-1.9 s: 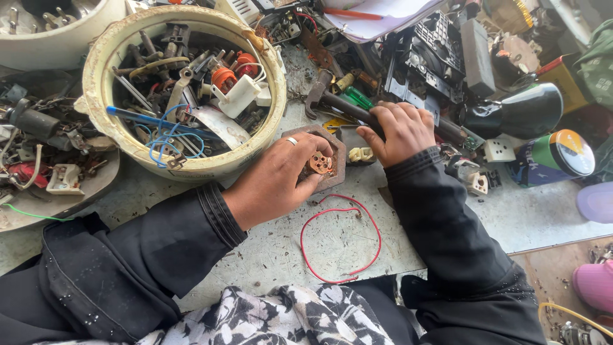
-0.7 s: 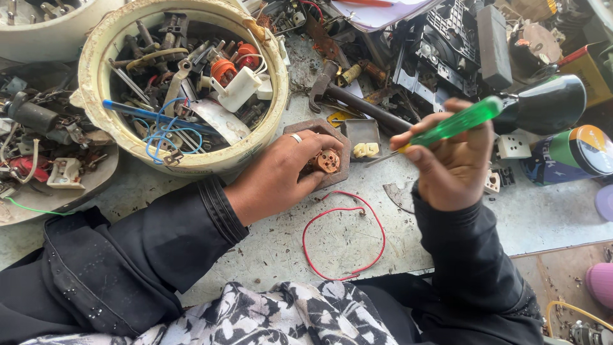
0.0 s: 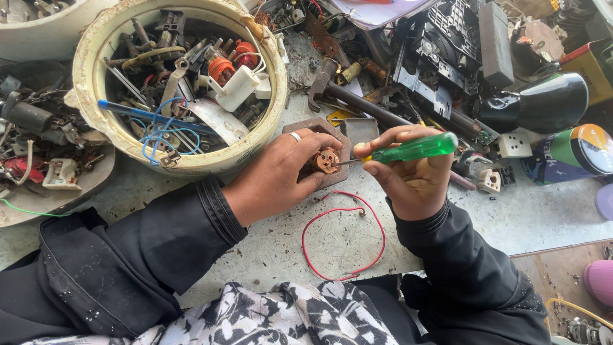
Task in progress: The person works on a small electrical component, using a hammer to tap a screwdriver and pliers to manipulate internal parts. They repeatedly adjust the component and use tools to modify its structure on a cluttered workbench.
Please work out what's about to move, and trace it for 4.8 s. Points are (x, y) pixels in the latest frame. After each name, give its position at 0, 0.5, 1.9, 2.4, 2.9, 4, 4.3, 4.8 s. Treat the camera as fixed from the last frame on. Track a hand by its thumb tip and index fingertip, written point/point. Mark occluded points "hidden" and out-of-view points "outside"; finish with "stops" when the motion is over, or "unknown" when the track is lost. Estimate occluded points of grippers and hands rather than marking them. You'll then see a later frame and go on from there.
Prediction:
claw hammer with dark handle: (362, 104) (362, 104) (370, 92) (463, 92) (568, 124) (477, 128) outside (519, 148)
green-handled screwdriver: (395, 153) (385, 167) (370, 145) (370, 135) (369, 131) (362, 135) (360, 132) (353, 128)
left hand: (324, 177)/(336, 147) (349, 178)/(358, 155) (344, 164)/(354, 149) (342, 156)/(354, 141) (341, 153)/(352, 139) (338, 160)/(348, 144) (335, 154)/(347, 140) (333, 157)/(342, 142)
right hand: (370, 166)/(402, 136) (354, 177)/(384, 152) (403, 122)/(398, 92) (454, 142)/(449, 117) (527, 190)/(578, 128) (511, 202)/(507, 152) (596, 177)/(573, 179) (502, 204)/(535, 136)

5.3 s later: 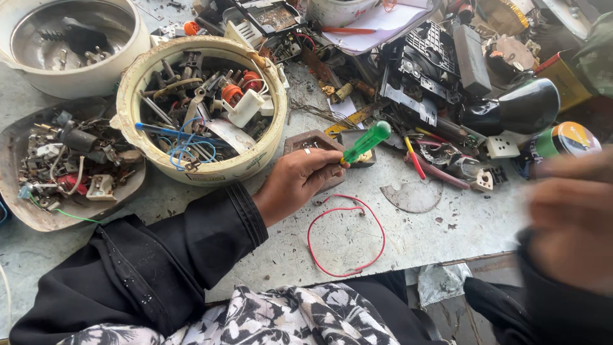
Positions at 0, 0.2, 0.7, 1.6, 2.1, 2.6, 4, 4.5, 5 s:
claw hammer with dark handle: (501, 137) (505, 133) (394, 132) (406, 154) stops
green-handled screwdriver: (356, 150) (357, 150) (312, 128) (287, 123) (296, 131) (296, 132) (332, 135) (327, 128) (330, 133)
left hand: (338, 176)/(344, 159) (338, 177)/(342, 161) (325, 155)/(328, 143) (301, 151)/(296, 104) (307, 150)/(314, 128) (305, 151)/(317, 118) (332, 157)/(342, 137) (325, 148)/(340, 125) (328, 151)/(342, 132)
right hand: (520, 211)/(536, 156) (498, 186)/(499, 137) (414, 153)/(395, 126) (332, 179)/(326, 158) (326, 186)/(323, 159) (323, 190)/(322, 161) (322, 188)/(327, 168) stops

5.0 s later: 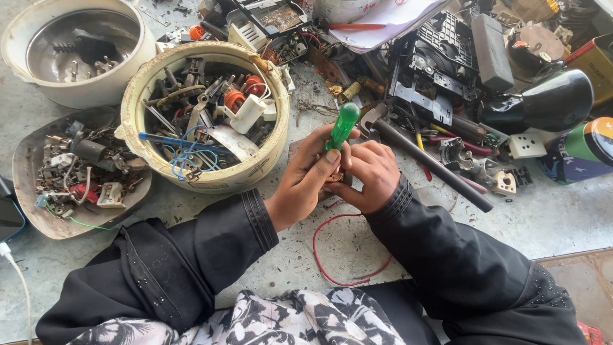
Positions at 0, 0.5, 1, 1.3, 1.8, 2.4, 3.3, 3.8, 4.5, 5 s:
claw hammer with dark handle: (419, 155) (419, 155) (419, 155) (413, 143) (469, 91) outside (396, 118) (421, 161) stops
green-handled screwdriver: (338, 135) (340, 137) (339, 132) (340, 130) (350, 124) (354, 126) (337, 115) (317, 108) (331, 121) (318, 118)
small round orange electrical component: (334, 177) (335, 177) (331, 178) (328, 176) (328, 176) (328, 176) (328, 176) (328, 154) (350, 151) (345, 142)
left hand: (336, 153)/(350, 133) (333, 152)/(350, 140) (331, 150)/(348, 145) (334, 147)/(351, 144) (342, 145)/(357, 140) (347, 145)/(360, 144) (337, 135)/(352, 126) (326, 130)/(334, 117) (333, 149)/(328, 97) (346, 157)/(349, 141)
right hand: (333, 190)/(336, 165) (332, 189)/(335, 172) (339, 189)/(339, 161) (400, 150)/(402, 128) (462, 120)/(482, 75) (536, 100)/(534, 66) (401, 126)/(389, 98) (346, 173)/(339, 146) (391, 151)/(370, 133) (379, 153)/(374, 129)

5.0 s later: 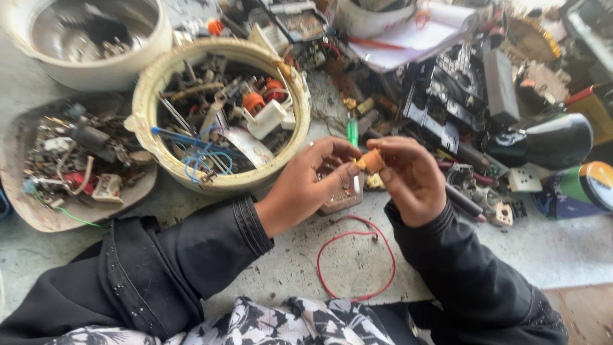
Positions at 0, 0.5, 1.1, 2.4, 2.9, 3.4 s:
small round orange electrical component: (371, 162) (367, 164) (352, 162) (325, 175) (329, 175) (333, 172)
left hand: (353, 172)/(357, 156) (352, 165)/(348, 148) (357, 164)/(354, 139) (206, 137)/(164, 63) outside unknown
right hand: (385, 170)/(384, 147) (374, 164)/(375, 154) (367, 162)/(367, 152) (350, 165)/(346, 147) (337, 168)/(341, 138) (338, 163)/(343, 136)

